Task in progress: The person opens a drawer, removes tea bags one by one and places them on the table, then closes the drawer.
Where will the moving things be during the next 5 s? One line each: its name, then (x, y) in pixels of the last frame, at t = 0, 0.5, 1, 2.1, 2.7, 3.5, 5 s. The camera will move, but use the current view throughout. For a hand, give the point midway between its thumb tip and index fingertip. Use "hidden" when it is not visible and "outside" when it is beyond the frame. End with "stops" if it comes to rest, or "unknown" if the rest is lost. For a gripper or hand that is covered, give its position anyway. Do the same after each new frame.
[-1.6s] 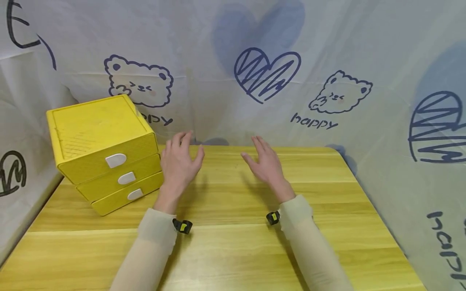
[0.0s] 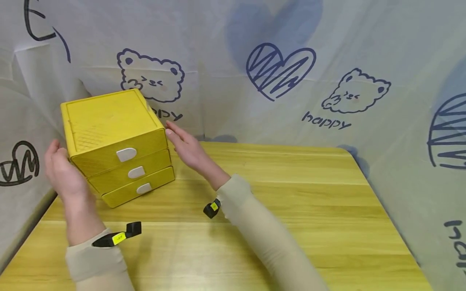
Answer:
yellow three-drawer cabinet: (118, 144) (118, 144) (126, 144) (203, 142) (232, 137) stops
yellow drawer with white handle: (124, 154) (124, 154) (130, 154) (203, 155) (232, 150) stops
right hand: (169, 126) (165, 125) (171, 126) (239, 138) (267, 137) (267, 136) (242, 151)

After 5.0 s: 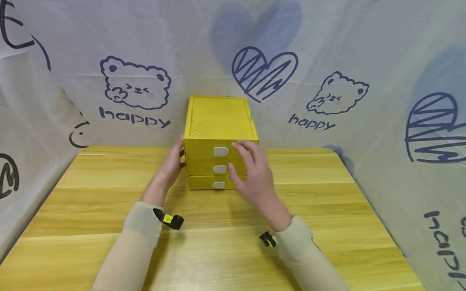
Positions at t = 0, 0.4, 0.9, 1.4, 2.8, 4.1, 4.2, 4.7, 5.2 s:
yellow drawer with white handle: (221, 150) (221, 150) (220, 150) (220, 150) (221, 159) (223, 174) stops
right hand: (231, 153) (212, 156) (215, 153) (218, 150) (220, 166) (221, 188) (221, 188) (225, 185) (233, 168)

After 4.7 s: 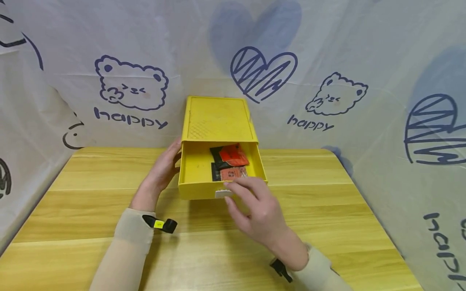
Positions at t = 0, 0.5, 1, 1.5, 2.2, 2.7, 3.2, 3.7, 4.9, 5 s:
bright red and black tea bag: (229, 156) (229, 156) (229, 156) (229, 156) (229, 156) (215, 159) (217, 162) (216, 163) (218, 159) (218, 159)
right hand: (225, 188) (232, 171) (232, 163) (225, 160) (216, 161) (215, 163) (216, 165) (218, 165) (223, 158) (222, 158)

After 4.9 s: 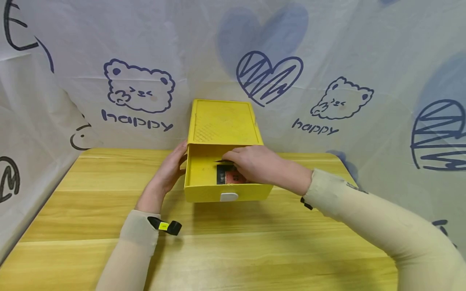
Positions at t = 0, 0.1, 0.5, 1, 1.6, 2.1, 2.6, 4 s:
bright red and black tea bag: (227, 162) (227, 163) (227, 160) (233, 156) (240, 154) (248, 152) (257, 149) (282, 143)
right hand: (228, 161) (228, 161) (226, 160) (229, 157) (235, 155) (242, 152) (254, 149) (278, 144)

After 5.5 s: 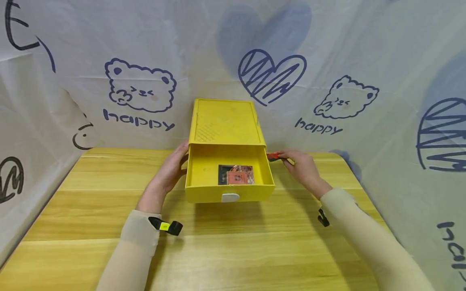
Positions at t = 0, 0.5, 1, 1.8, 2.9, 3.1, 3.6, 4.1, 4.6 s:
bright red and black tea bag: (276, 157) (276, 163) stops
right hand: (276, 158) (274, 163) (272, 167) (269, 169) (272, 165) (273, 164) (273, 162) (271, 160) (266, 158)

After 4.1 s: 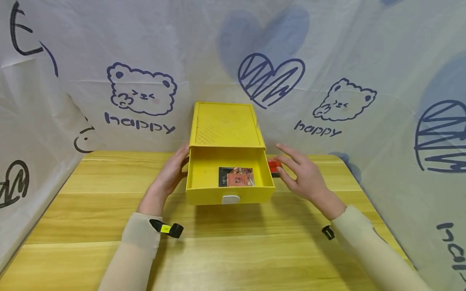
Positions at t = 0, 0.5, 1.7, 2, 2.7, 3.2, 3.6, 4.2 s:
right hand: (271, 162) (266, 159) (239, 170) (234, 173) (230, 183) (230, 181) (230, 180) (230, 172)

